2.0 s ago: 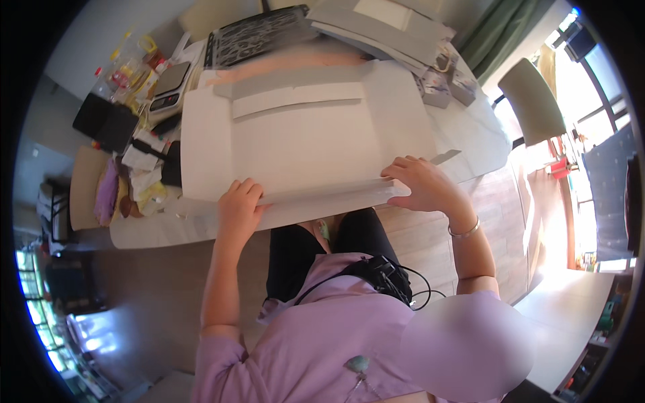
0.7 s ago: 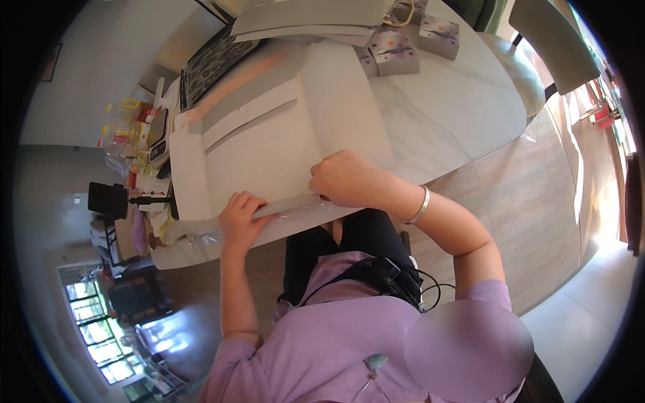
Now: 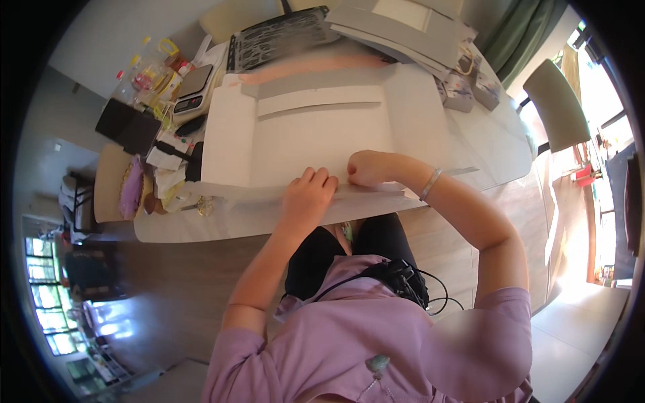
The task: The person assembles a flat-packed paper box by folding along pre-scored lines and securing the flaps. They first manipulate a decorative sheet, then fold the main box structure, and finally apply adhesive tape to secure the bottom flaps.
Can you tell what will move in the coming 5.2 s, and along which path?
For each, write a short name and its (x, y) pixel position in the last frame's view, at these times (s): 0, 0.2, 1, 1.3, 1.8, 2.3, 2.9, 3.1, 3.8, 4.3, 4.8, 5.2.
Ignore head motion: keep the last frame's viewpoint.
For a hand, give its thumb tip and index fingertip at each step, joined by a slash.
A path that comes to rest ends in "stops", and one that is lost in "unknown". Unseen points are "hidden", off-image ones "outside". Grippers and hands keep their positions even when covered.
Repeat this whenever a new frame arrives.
white and grey flat cardboard box blank: (321, 136) (319, 139) (319, 139) (319, 140) (314, 147) (305, 143) (303, 140) (305, 138) (318, 135) (322, 132) (315, 139) (326, 142)
left hand: (327, 199)/(331, 185) (329, 194)/(331, 186) (333, 190)/(335, 189) (334, 192)/(335, 189) (310, 201)/(299, 194) (308, 199)/(306, 199) (316, 194)/(313, 190) (321, 193)/(313, 186) (311, 197)/(307, 182) (278, 201)/(277, 193) (269, 214)/(272, 202) (275, 214)/(281, 202)
right hand: (351, 178)/(358, 182) (356, 175)/(359, 178) (372, 181)/(383, 179) (377, 192)/(383, 189) (375, 192)/(371, 185) (289, 182)/(290, 185) (281, 186)/(289, 186) (310, 181)/(322, 182) (399, 179)/(391, 172) (457, 211)/(468, 206) (425, 230)/(429, 229) (374, 186)/(376, 181)

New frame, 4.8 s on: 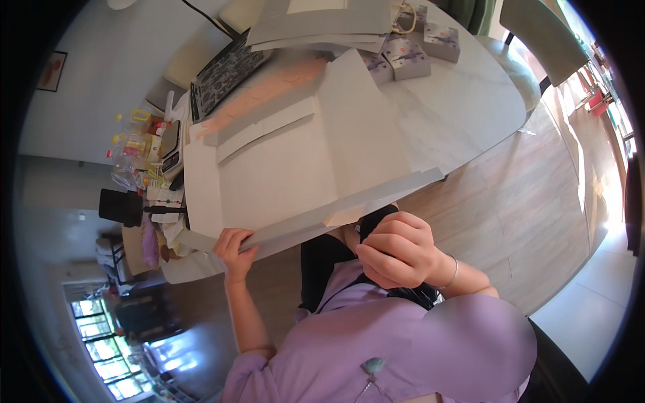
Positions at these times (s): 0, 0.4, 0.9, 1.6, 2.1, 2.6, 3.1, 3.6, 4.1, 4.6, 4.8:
left hand: (253, 243)/(249, 234) (260, 241)/(258, 231) (289, 225)/(288, 218) (300, 214)/(298, 212) (268, 225)/(262, 221) (294, 217)/(281, 212) (310, 216)/(309, 210) (305, 222)/(308, 217) (318, 215)/(310, 209) (309, 219)/(305, 214) (308, 217)/(302, 214)
right hand: (369, 243)/(364, 244) (329, 198)/(334, 190) (325, 200)/(336, 197) (347, 210)/(350, 203) (330, 208)/(325, 202) (304, 209)/(300, 204) (337, 196)/(347, 188) (369, 175)/(380, 162) (349, 186)/(352, 149) (392, 194)/(393, 190) (378, 187)/(379, 181)

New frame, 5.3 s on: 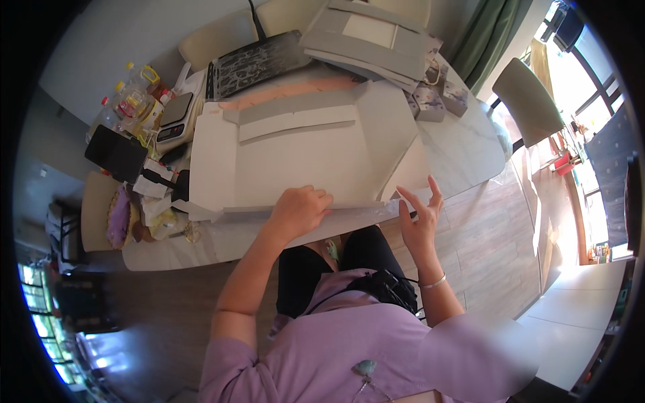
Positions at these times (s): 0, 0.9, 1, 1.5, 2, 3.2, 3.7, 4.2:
white and grey flat cardboard box blank: (300, 157) (328, 203) (330, 209) (317, 131) (283, 134) (277, 135) (283, 139) (276, 139)
left hand: (328, 212)/(321, 206) (352, 279)/(348, 277) (362, 288)/(358, 285) (248, 157)/(255, 154) (228, 178)/(242, 159) (274, 249)/(257, 199) (267, 247)/(249, 206) (266, 232)/(243, 194)
right hand: (401, 203)/(403, 188) (479, 199)/(465, 194) (474, 211)/(469, 202) (387, 246)/(381, 231) (295, 227)/(292, 219) (354, 176)/(361, 175) (415, 172)/(426, 156) (321, 156)/(334, 139)

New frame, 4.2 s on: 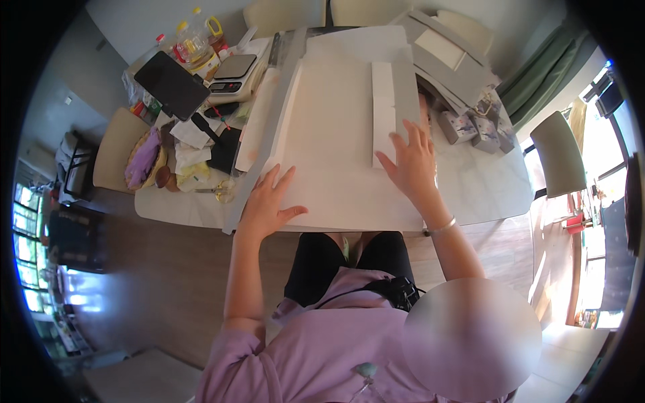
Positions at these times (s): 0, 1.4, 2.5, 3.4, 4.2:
white and grey flat cardboard box blank: (343, 123) (359, 141) (364, 159) (372, 117) (366, 124)
left hand: (305, 212)/(293, 167) (388, 198)/(390, 174) (310, 161)/(293, 123) (283, 142)/(293, 124) (341, 244)/(351, 187)
right hand: (381, 152)/(398, 140) (391, 261)/(371, 248) (454, 189)/(453, 157) (475, 131)/(485, 116) (390, 237)/(388, 191)

